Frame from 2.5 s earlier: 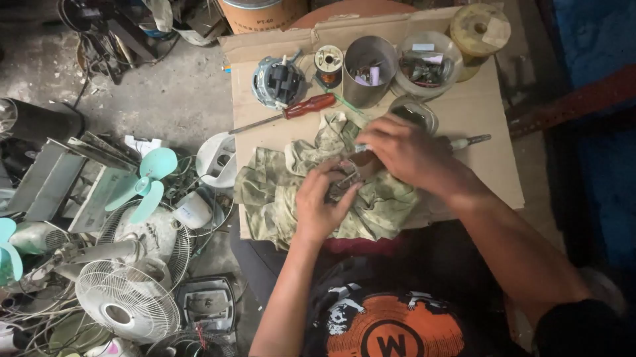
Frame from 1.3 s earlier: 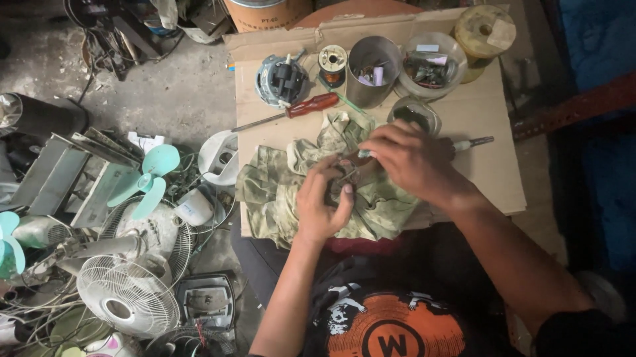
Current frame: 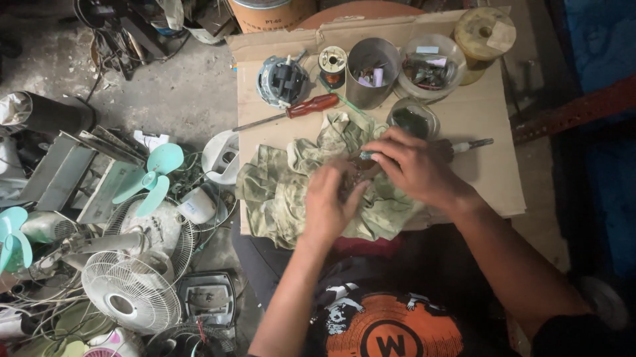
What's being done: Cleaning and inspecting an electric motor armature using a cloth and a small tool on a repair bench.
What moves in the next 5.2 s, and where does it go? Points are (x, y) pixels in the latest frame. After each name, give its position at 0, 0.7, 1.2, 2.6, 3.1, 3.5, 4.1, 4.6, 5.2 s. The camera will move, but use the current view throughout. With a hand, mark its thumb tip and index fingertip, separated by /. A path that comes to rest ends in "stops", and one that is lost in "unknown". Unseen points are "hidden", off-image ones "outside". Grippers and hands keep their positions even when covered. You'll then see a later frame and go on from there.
brown cylindrical motor armature: (358, 171) (337, 165) (334, 165) (338, 160) (339, 157) (340, 160) (339, 160) (338, 158) (345, 166)
small teal brush with white bristles: (367, 156) (347, 165) (341, 167) (353, 162) (353, 161) (361, 153) (349, 168) (345, 169) (416, 115)
left hand: (370, 183)/(355, 171) (343, 177)/(335, 167) (340, 177)/(336, 172) (338, 175)/(332, 176) (338, 174)/(332, 177) (338, 176)/(332, 179) (337, 174)/(331, 177) (337, 175)/(331, 178) (340, 179)/(331, 185)
right hand: (374, 155)/(365, 148) (356, 166)/(348, 159) (353, 167)/(344, 162) (369, 166)/(359, 160) (365, 164)/(357, 158) (372, 158)/(364, 152) (357, 173)/(349, 166) (360, 168)/(349, 164) (425, 118)/(417, 108)

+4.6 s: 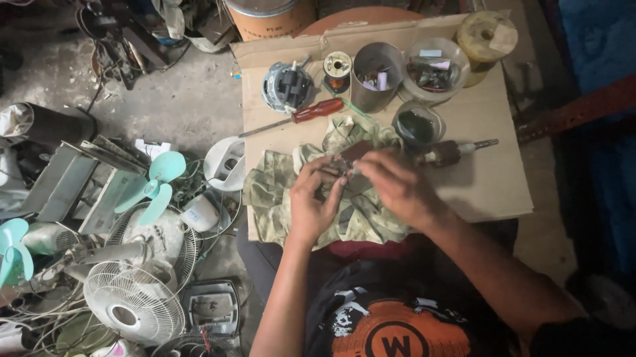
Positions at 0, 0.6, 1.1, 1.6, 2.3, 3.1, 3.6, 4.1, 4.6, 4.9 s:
brown cylindrical motor armature: (347, 161) (354, 168) (354, 168) (353, 170) (351, 173) (351, 174) (353, 172) (348, 165) (341, 158) (341, 159)
small teal brush with white bristles: (353, 172) (423, 116) (428, 116) (409, 126) (356, 162) (359, 164) (362, 158) (354, 166) (350, 164) (354, 158)
right hand: (368, 170)/(358, 166) (433, 118)/(424, 109) (440, 120)/(431, 109) (415, 126)/(421, 129) (371, 154)/(359, 152) (371, 168)/(363, 161) (374, 158)/(367, 152) (369, 165)/(355, 158) (362, 162)/(352, 157) (365, 153)/(357, 150)

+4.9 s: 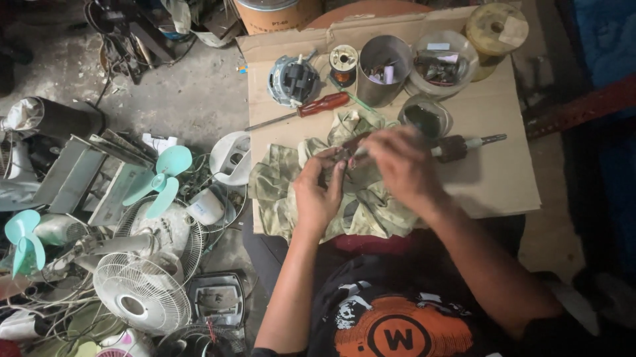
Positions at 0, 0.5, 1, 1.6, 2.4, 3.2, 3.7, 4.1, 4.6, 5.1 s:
small teal brush with white bristles: (360, 153) (367, 156) (377, 160) (378, 152) (375, 153) (378, 153) (378, 150) (373, 150) (370, 152) (369, 155)
left hand: (343, 163)/(337, 168) (348, 166)/(339, 173) (351, 170)/(342, 176) (349, 166)/(341, 174) (348, 166)/(340, 174) (348, 166)/(340, 174) (348, 167)/(338, 174) (359, 168)/(341, 173) (354, 169)/(343, 173) (357, 177)/(336, 153)
right hand: (372, 148)/(363, 144) (366, 162)/(367, 147) (371, 167)/(379, 157) (372, 163)/(383, 164) (369, 161)/(377, 161) (374, 163)/(383, 164) (374, 160)/(381, 163) (364, 160)/(373, 159) (365, 162)/(376, 162) (367, 165)/(372, 167)

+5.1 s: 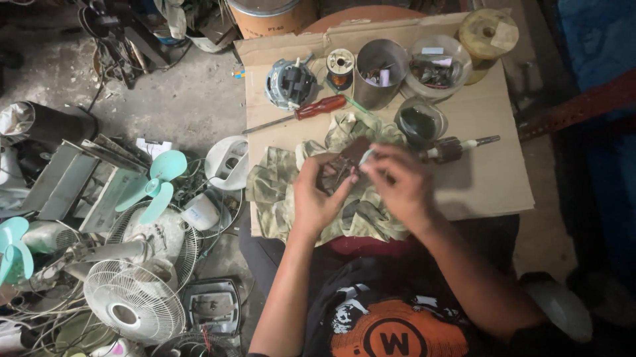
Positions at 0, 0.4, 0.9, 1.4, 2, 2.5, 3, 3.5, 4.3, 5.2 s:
brown cylindrical motor armature: (349, 161) (360, 170) (361, 179) (363, 179) (359, 180) (361, 178) (360, 177) (362, 178) (363, 174) (347, 155)
small teal brush with white bristles: (367, 157) (375, 163) (375, 158) (367, 161) hidden hidden hidden hidden (374, 157) (370, 142)
left hand: (355, 179)/(334, 155) (361, 190)/(349, 166) (365, 191)/(346, 171) (364, 193)/(349, 173) (363, 192)/(348, 172) (362, 191)/(349, 179) (361, 190)/(347, 178) (361, 192)/(349, 178) (364, 191)/(353, 169) (357, 162)/(339, 159)
right hand: (365, 167)/(370, 168) (372, 172)/(378, 174) (375, 165)/(383, 165) (372, 169)/(377, 172) (358, 159)/(368, 173) (365, 151)/(372, 163) (364, 159)/(372, 165) (371, 157)/(375, 163) (373, 159)/(379, 162) (368, 151)/(373, 152)

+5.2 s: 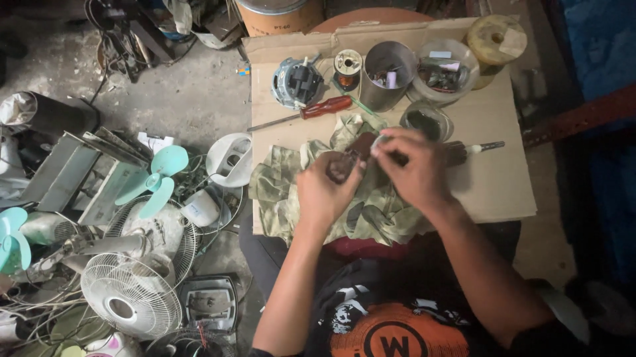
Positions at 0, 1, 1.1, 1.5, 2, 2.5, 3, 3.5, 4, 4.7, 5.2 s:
small teal brush with white bristles: (379, 143) (373, 144) (364, 151) (370, 144) (364, 151) (359, 149) (348, 150) (356, 156) (372, 135) (374, 135) (386, 134)
left hand: (364, 162)/(346, 159) (357, 177)/(341, 166) (356, 177)/(341, 166) (344, 164)/(347, 159) (343, 166)/(345, 162) (338, 167)/(344, 162) (333, 168)/(343, 158) (335, 168)/(343, 155) (338, 168)/(345, 153) (337, 172)/(341, 163) (361, 168)/(341, 140)
right hand: (375, 152)/(381, 153) (373, 147)/(378, 148) (363, 154)/(369, 155) (368, 151)/(373, 152) (362, 163)/(365, 165) (360, 155)/(362, 157) (347, 162)/(350, 162) (357, 168)/(356, 167) (370, 144)/(374, 140) (368, 149)/(373, 148) (384, 141)/(386, 130)

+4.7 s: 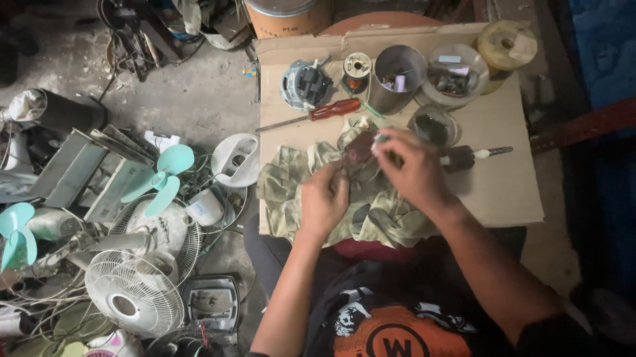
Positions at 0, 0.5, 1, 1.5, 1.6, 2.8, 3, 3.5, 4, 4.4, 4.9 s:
brown cylindrical motor armature: (356, 155) (362, 151) (375, 176) (370, 167) (369, 165) (369, 164) (369, 164) (363, 166) (364, 168) (366, 165) (372, 159)
small teal brush with white bristles: (381, 139) (393, 137) (460, 129) (403, 162) (397, 162) (390, 161) (393, 155) (375, 159) (380, 166) (388, 151) (385, 150)
left hand: (343, 175)/(347, 165) (368, 171)/(347, 143) (380, 198)/(363, 165) (364, 175)/(358, 163) (367, 175)/(359, 172) (363, 179)/(361, 177) (362, 178)/(362, 177) (359, 182)/(360, 177) (355, 188)/(358, 184) (357, 175)/(357, 175) (370, 196)/(369, 176)
right hand: (375, 152)/(379, 152) (391, 145)/(394, 134) (464, 142)/(464, 118) (409, 169)/(405, 153) (402, 169)/(397, 156) (391, 174)/(396, 168) (392, 166)/(398, 160) (378, 171)/(384, 164) (378, 173)/(382, 167) (387, 157)/(392, 152) (386, 159)/(389, 148)

